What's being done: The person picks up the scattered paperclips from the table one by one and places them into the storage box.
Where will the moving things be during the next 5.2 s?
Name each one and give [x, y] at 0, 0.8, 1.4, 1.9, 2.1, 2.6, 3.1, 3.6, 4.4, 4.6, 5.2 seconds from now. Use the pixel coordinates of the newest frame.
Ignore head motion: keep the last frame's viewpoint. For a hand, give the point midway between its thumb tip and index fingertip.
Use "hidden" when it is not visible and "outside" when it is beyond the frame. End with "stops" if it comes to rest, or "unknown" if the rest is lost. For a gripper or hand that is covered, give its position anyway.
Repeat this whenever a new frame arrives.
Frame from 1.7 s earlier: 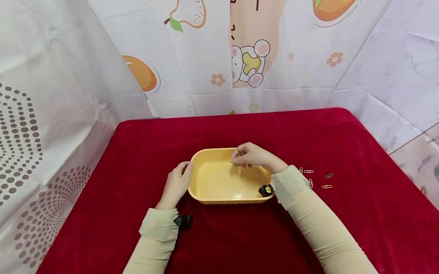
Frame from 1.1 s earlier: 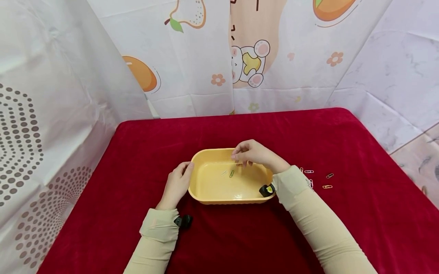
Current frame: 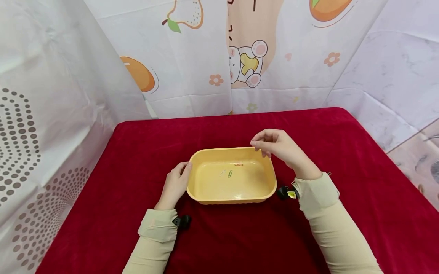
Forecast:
green paperclip: hidden [284, 189] [284, 189] [284, 189] [284, 189] [282, 189] [281, 188] [281, 187] [278, 170] [277, 166] [265, 154]
right hand: [252, 144] [274, 159] [281, 174] [282, 181] [282, 183] [281, 190] [281, 192] [282, 191] [280, 173] [279, 169] [265, 157]

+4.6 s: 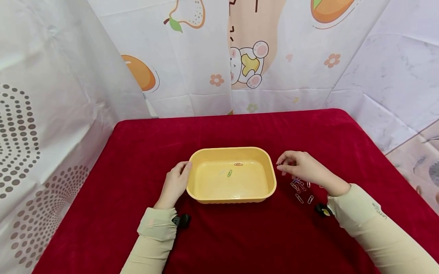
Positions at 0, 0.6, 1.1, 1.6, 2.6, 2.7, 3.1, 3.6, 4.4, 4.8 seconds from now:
green paperclip: [277, 166] [265, 155] [250, 150] [235, 148] [218, 160] [215, 159] [212, 166] [214, 177] stops
right hand: [279, 169] [266, 157] [250, 152] [235, 149] [215, 160] [214, 160] [210, 165] [209, 171] [213, 156] [223, 145]

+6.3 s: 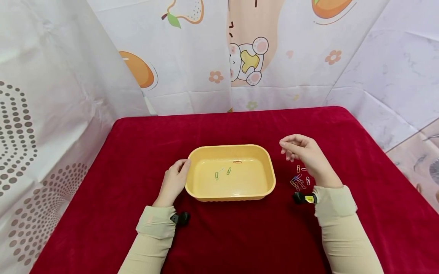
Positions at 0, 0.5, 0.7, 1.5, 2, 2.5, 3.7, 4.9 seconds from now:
white paperclip: [305, 169] [305, 169] [305, 169] [305, 169] [305, 169] [305, 169] [280, 153] [247, 147]
right hand: [281, 144] [290, 149] [295, 152] [305, 162] [304, 167] [304, 173] [277, 148] [247, 144]

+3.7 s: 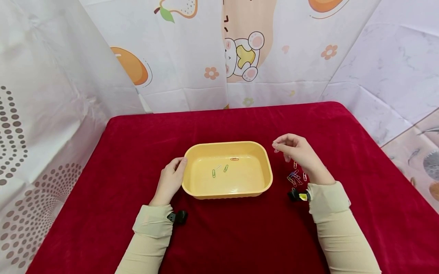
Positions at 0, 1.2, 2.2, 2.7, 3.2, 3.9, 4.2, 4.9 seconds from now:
white paperclip: [276, 150] [244, 144] [219, 156] [217, 163] [217, 166] stops
right hand: [274, 145] [243, 141] [217, 154] [215, 160] [215, 161] [223, 145] [235, 142] [269, 146]

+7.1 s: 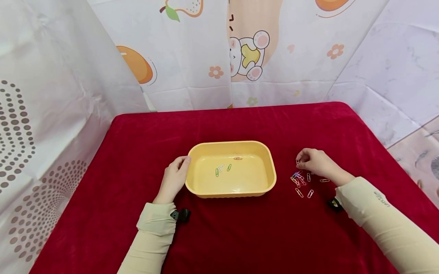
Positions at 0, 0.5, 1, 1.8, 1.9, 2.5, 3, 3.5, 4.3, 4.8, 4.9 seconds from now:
yellow paperclip: [298, 163] [293, 159] [283, 148] [257, 141] [252, 143] [233, 145] [221, 146] [215, 155] [216, 161] [216, 165] [216, 165]
right hand: [298, 166] [292, 162] [283, 152] [257, 144] [252, 145] [232, 147] [219, 147] [213, 155] [211, 154] [219, 144] [223, 142]

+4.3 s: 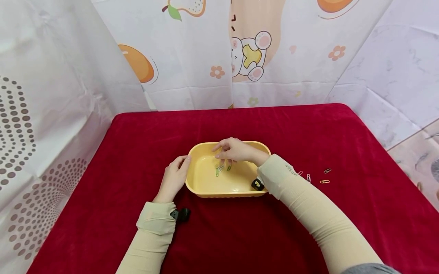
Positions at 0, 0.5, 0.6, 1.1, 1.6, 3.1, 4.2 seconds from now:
white paperclip: [309, 177] hidden hidden hidden hidden [308, 178] [285, 160]
right hand: [212, 154] [220, 144] [224, 142] [253, 143] [284, 162] [308, 180] [284, 156]

